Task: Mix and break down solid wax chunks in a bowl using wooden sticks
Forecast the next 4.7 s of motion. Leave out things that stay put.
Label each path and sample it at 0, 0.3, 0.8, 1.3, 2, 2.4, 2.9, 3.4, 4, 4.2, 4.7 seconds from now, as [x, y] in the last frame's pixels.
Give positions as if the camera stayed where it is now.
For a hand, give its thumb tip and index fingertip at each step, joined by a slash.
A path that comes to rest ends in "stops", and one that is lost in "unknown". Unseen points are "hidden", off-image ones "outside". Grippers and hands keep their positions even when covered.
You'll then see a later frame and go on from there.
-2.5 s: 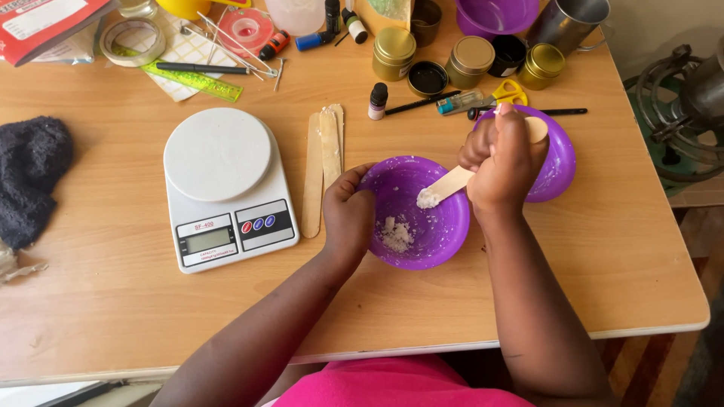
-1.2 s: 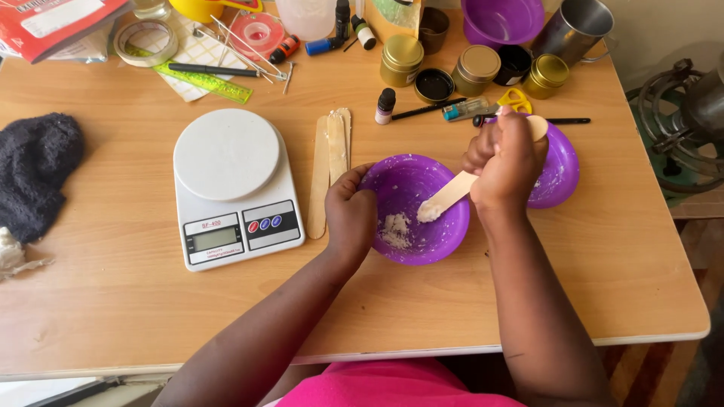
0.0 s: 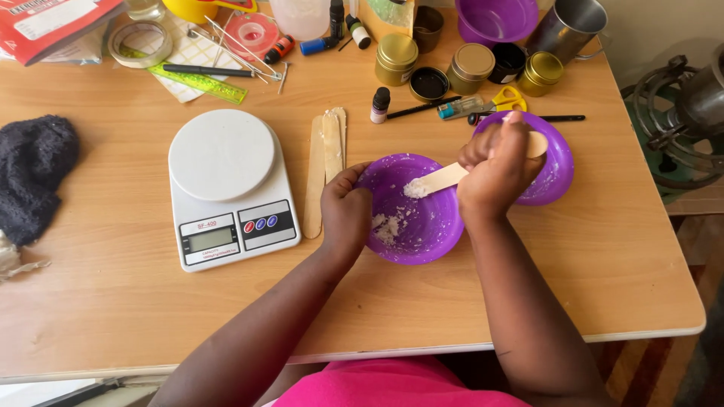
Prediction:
purple plastic bowl: [408, 209] [408, 210] [410, 212] [408, 216] [409, 216] [407, 216] [411, 227] [421, 200] [409, 202] [414, 211] [417, 217]
flat wooden stick: [475, 166] [434, 175] [468, 166] [438, 181] [439, 183] [436, 182] [453, 164] [478, 170] [476, 170] [473, 167] [468, 166]
left hand: [361, 200]/[378, 164] [366, 198]/[383, 165] [366, 201]/[385, 167] [366, 201]/[384, 168] [367, 200]/[384, 168] [367, 200]/[387, 169] [378, 207]/[401, 178] [394, 178]/[377, 148] [365, 194]/[379, 158] [376, 191]/[395, 164] [384, 181]/[395, 165]
right hand: [514, 113]/[495, 155] [446, 140]/[445, 181] [505, 113]/[494, 152] [461, 122]/[462, 162] [453, 123]/[458, 163] [450, 123]/[455, 163] [479, 106]/[478, 146] [516, 124]/[495, 163] [513, 119]/[497, 164] [510, 114]/[496, 157] [504, 112]/[496, 150]

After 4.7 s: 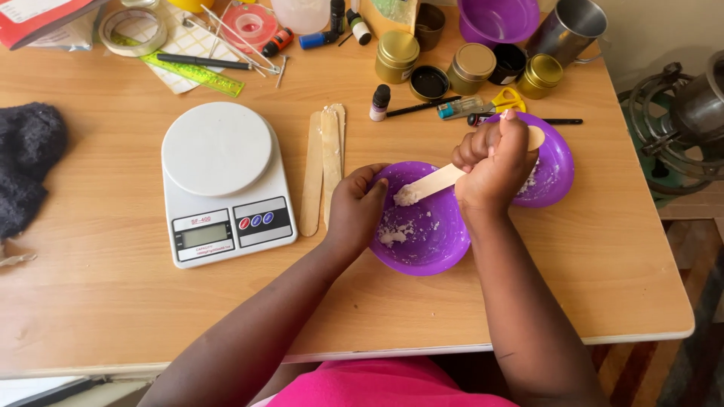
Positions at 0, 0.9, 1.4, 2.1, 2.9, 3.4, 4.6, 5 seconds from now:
purple plastic bowl: [416, 218] [417, 219] [417, 216] [419, 220] [413, 214] [470, 145] [561, 127] [554, 128]
flat wooden stick: [468, 167] [443, 187] [474, 168] [439, 183] [468, 175] [548, 164] [563, 182] [598, 157]
left hand: [383, 181]/[394, 165] [385, 181]/[394, 168] [382, 181]/[390, 168] [383, 182]/[392, 169] [378, 180]/[386, 166] [428, 108]/[434, 84] [519, 97]/[533, 75] [507, 113]/[535, 87]
right hand: [506, 114]/[497, 153] [457, 127]/[465, 164] [505, 113]/[495, 152] [448, 119]/[460, 158] [482, 129]/[477, 170] [556, 141]/[522, 134] [556, 174]/[546, 170] [589, 141]/[571, 140]

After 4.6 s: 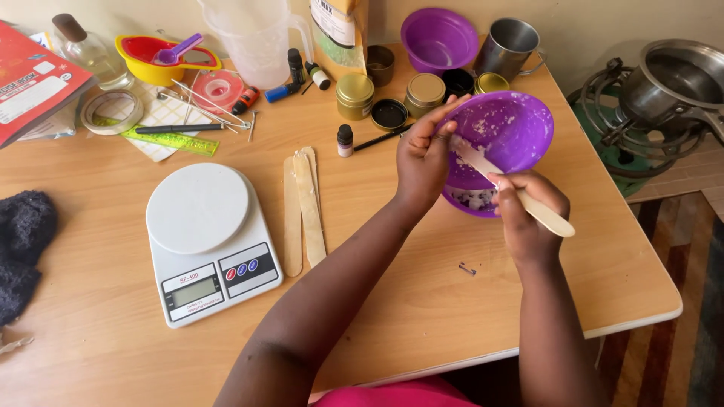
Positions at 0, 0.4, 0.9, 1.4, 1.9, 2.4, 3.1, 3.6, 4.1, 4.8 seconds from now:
purple plastic bowl: [498, 138] [493, 140] [485, 128] [488, 139] [481, 131] [492, 137] stops
flat wooden stick: [511, 187] [532, 161] [558, 162] [570, 134] [537, 153] [550, 159] [557, 166] [526, 168] [540, 157] [567, 162]
left hand: [456, 118]/[463, 98] [451, 132]/[467, 108] [442, 118]/[451, 94] [446, 127]/[462, 104] [437, 117]/[445, 99] [450, 122]/[458, 104] [434, 147]/[470, 114] [434, 149]/[467, 119] [433, 143]/[460, 110] [441, 134]/[463, 108]
right hand: [504, 181]/[495, 178] [519, 149]/[508, 149] [562, 145]/[534, 157] [597, 122]/[585, 138] [535, 141]/[521, 161] [557, 151]/[541, 162] [559, 156]/[551, 167] [520, 152]/[512, 167] [539, 145]/[540, 172] [579, 150]/[566, 162]

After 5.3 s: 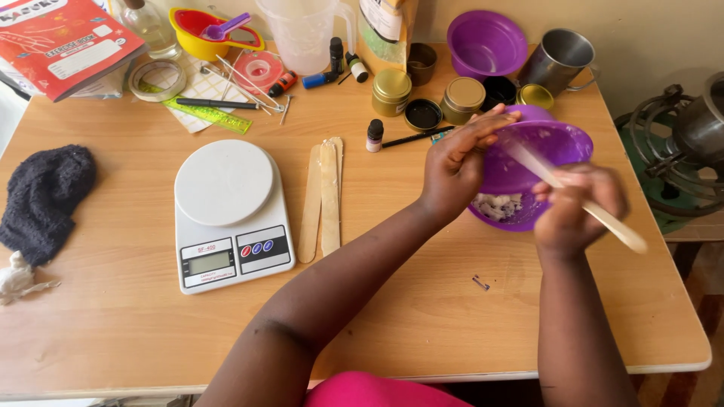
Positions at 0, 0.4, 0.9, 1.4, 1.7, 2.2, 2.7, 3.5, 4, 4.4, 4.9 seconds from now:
purple plastic bowl: [532, 151] [525, 144] [527, 141] [519, 133] [523, 134] [525, 135] [514, 121] [526, 142] [461, 92] [435, 87] [394, 193]
flat wooden stick: [575, 196] [555, 190] [568, 187] [573, 202] [565, 183] [577, 195] [593, 202] [582, 182] [586, 170] [575, 160] [570, 162]
left hand: [473, 154]/[512, 121] [472, 143]/[502, 115] [469, 150]/[513, 122] [464, 144]/[506, 115] [470, 135]/[503, 114] [464, 143]/[504, 115] [466, 112]/[485, 92] [492, 124]/[503, 105] [423, 85]/[418, 62] [384, 84]/[375, 65] [349, 179]/[346, 169]
right hand: [578, 176]/[561, 183] [554, 178]/[545, 192] [567, 174]/[557, 181] [577, 189]/[568, 199] [574, 174]/[569, 192] [573, 187]/[564, 198] [597, 192]/[589, 196] [592, 174]/[584, 176] [595, 137]/[579, 158] [585, 135]/[565, 152] [579, 157]/[640, 166]

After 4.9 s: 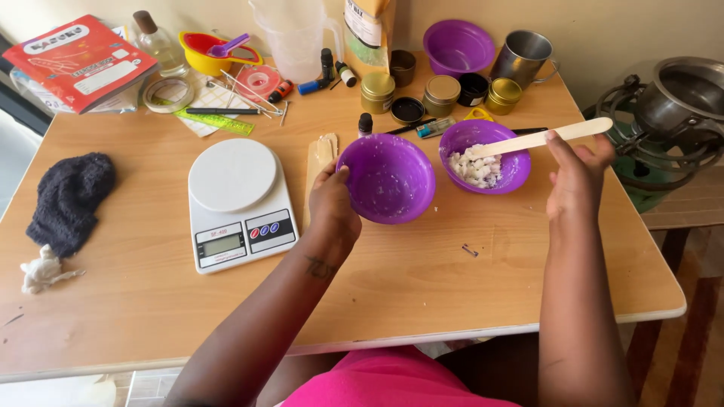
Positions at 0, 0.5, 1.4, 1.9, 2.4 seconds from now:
left hand: [345, 168]/[341, 160] [361, 180]/[337, 167] [358, 183]/[365, 183] [369, 182]/[366, 180] [354, 173]/[343, 152]
right hand: [544, 131]/[598, 135] [439, 215]/[433, 203] [496, 150]/[492, 147] [507, 144]/[506, 135] [503, 150]/[500, 142]

